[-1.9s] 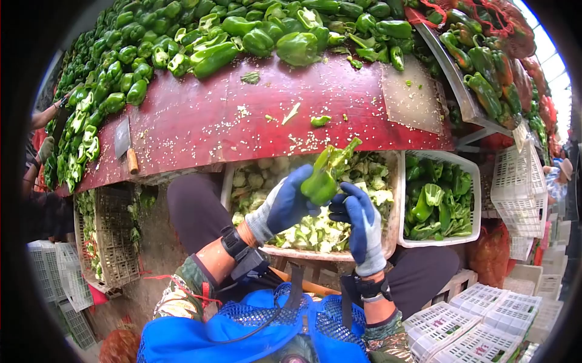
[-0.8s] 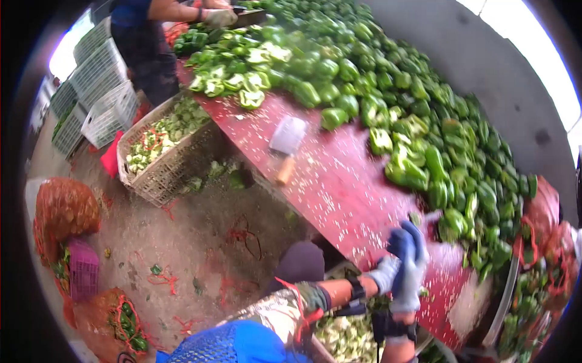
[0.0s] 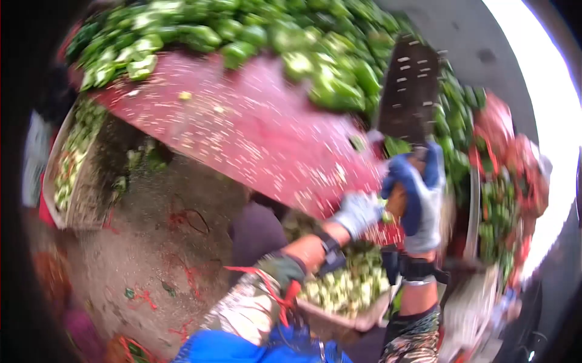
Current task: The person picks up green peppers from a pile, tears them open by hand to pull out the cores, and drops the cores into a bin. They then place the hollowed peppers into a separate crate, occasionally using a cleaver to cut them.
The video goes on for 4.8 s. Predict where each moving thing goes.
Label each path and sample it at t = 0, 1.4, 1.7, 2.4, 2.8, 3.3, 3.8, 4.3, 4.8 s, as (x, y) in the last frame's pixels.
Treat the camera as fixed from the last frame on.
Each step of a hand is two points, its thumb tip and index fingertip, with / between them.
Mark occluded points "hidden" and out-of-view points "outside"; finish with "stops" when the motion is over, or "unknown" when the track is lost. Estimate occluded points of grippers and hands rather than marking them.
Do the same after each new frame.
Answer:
cleaver with wooden handle: (407, 109) (409, 250) (391, 281) (368, 230) (377, 284) (345, 223) (297, 137) (256, 108) (256, 108)
torn green pepper piece with stem: hidden (388, 216) (387, 226) (373, 184) (395, 232) hidden hidden hidden hidden
large long green pepper: (336, 95) (336, 95) (336, 95) (336, 95) (336, 95) (336, 95) (336, 95) (336, 95) (397, 187)
short blocky green pepper half: (296, 65) (296, 65) (296, 65) (296, 65) (296, 65) (296, 65) (296, 65) (293, 64) (388, 154)
left hand: (379, 223)/(373, 207) (373, 209)/(371, 200) (384, 221)/(386, 218) (370, 179)/(371, 177) (401, 230)/(399, 226) (447, 305)/(454, 295) (422, 244)/(436, 217) (294, 105)/(297, 91) (317, 37)/(300, 24)
right hand: (400, 164)/(411, 152) (392, 272)/(396, 268) (377, 303)/(379, 301) (383, 265)/(386, 249) (376, 315)/(376, 302) (387, 317)/(387, 305) (310, 179)/(316, 156) (285, 74)/(290, 51) (386, 168)/(390, 152)

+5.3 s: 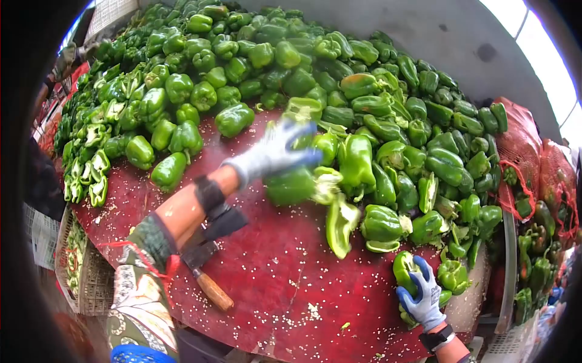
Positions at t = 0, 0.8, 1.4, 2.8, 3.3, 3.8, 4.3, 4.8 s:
green pepper half with white core: (291, 184) (301, 280) (301, 280) outside outside (358, 362) outside outside
large long green pepper: (422, 306) (426, 307) (423, 326) stops
short blocky green pepper half: (406, 270) (407, 266) (409, 287) (410, 292) stops
dark green pepper half: hidden hidden (291, 321) (272, 285) stops
seedy green pepper half: (326, 184) (326, 242) (322, 289) stops
small open green pepper half: (302, 112) (283, 202) stops
left hand: (311, 148)/(303, 117) (359, 199)/(361, 182) (354, 321)/(357, 298) outside outside outside outside outside
right hand: (398, 292)/(409, 275) (401, 285)/(413, 271) (404, 306)/(423, 285) outside outside outside outside outside

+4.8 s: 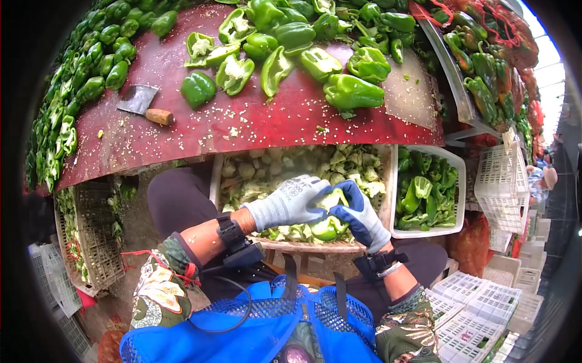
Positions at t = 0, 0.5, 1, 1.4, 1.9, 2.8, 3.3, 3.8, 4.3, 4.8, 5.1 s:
green pepper half with white core: (329, 213) (307, 197) (350, 204) (368, 207) (328, 219) hidden hidden hidden hidden hidden hidden
narrow green pepper slice: (275, 71) (275, 71) (275, 71) (275, 71) (275, 71) (275, 71) (275, 71) (284, 68) (349, 157) (342, 173) (363, 193)
left hand: (321, 215)/(327, 191) (329, 170)/(326, 155) (308, 154)/(327, 157) (336, 181)/(342, 164) (320, 145)/(322, 134) (316, 144)/(325, 138) (297, 180)/(297, 149) (272, 88)/(266, 89) (352, 173)/(348, 161) (343, 186)/(343, 187) (362, 193)/(353, 191)
right hand: (333, 208)/(333, 192) (319, 189)/(321, 179) (363, 204)/(367, 190) (385, 209)/(391, 197) (343, 212)/(343, 206) (331, 173)/(338, 153) (381, 185)/(384, 176) (318, 98)/(306, 97) (364, 161)/(350, 143) (347, 175)/(346, 155) (392, 186)/(365, 159)

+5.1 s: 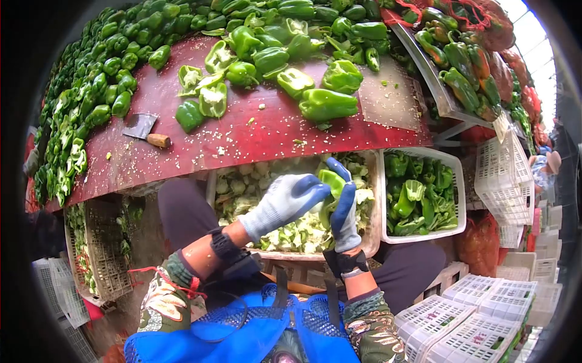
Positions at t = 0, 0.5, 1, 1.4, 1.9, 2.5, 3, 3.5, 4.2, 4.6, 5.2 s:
large long green pepper: (327, 104) (327, 104) (327, 97) (296, 147) (283, 148) (277, 119) (267, 115) stops
long hollow green pepper strip: hidden hidden hidden hidden hidden (315, 122) (358, 154) (312, 141) (322, 163) (337, 167) (346, 182)
left hand: (327, 191)/(322, 192) (306, 183)/(304, 174) (294, 121)/(280, 94) (295, 147)/(294, 116) (286, 124)/(277, 116) (252, 93)/(245, 88) (254, 103)/(245, 86) (308, 164)/(318, 143) (305, 192)/(295, 182) (313, 183)/(306, 194) (296, 227)/(298, 212)
right hand: (356, 181)/(333, 161) (372, 148)/(389, 129) (309, 104)/(326, 83) (302, 142)/(305, 127) (298, 119)/(296, 118) (332, 108)/(322, 111) (383, 136)/(377, 129) (334, 137)/(323, 130) (349, 145)/(352, 139) (368, 158)/(361, 158) (351, 165)/(343, 167)

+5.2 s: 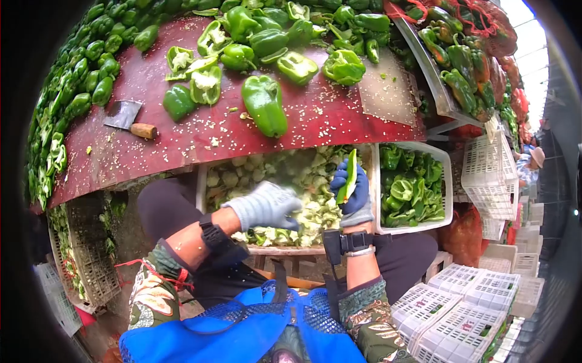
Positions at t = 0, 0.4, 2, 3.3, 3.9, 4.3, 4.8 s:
large long green pepper: (265, 105) (265, 105) (253, 87) (317, 142) (305, 142) (314, 149) (315, 138)
left hand: (300, 225)/(300, 209) (328, 200)/(321, 187) (251, 113)/(247, 113) (285, 165)/(304, 152) (308, 184)/(306, 151) (314, 171)/(313, 148) (313, 187)/(333, 158)
right hand: (354, 160)/(345, 161) (352, 162)/(342, 166) (262, 101)/(266, 84) (364, 137)/(324, 117) (337, 148)/(313, 134) (337, 156)/(329, 137) (341, 150)/(322, 139)

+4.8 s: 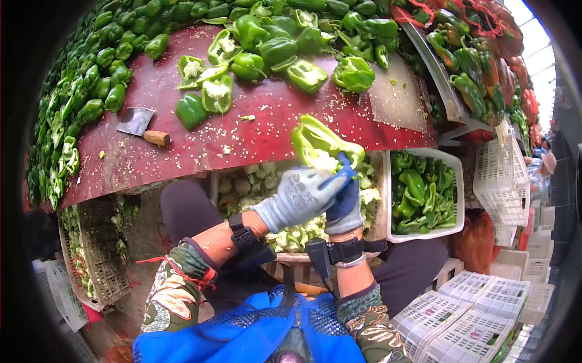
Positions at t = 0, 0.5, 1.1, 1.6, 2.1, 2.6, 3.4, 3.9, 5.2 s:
large long green pepper: (325, 147) (331, 154) (369, 185) (331, 182) (377, 145) (395, 170) (406, 195) hidden hidden
round lobed green pepper: (353, 74) (353, 74) (353, 74) (353, 74) (353, 74) (353, 74) (353, 74) (353, 74) (311, 131)
left hand: (323, 196)/(343, 167) (337, 184)/(342, 167) (285, 192)/(289, 168) (342, 213)/(349, 199) (306, 185)/(305, 171) (298, 172)/(298, 163) (318, 186)/(320, 174) (322, 195)/(322, 185) (300, 119)/(300, 113)
right hand: (350, 159)/(331, 148) (347, 163)/(340, 151) (398, 194)/(383, 170) (360, 189)/(345, 174) (379, 171)/(385, 147) (402, 185)/(402, 166) (418, 181)/(425, 178) (394, 198)/(399, 193) (319, 115)/(328, 109)

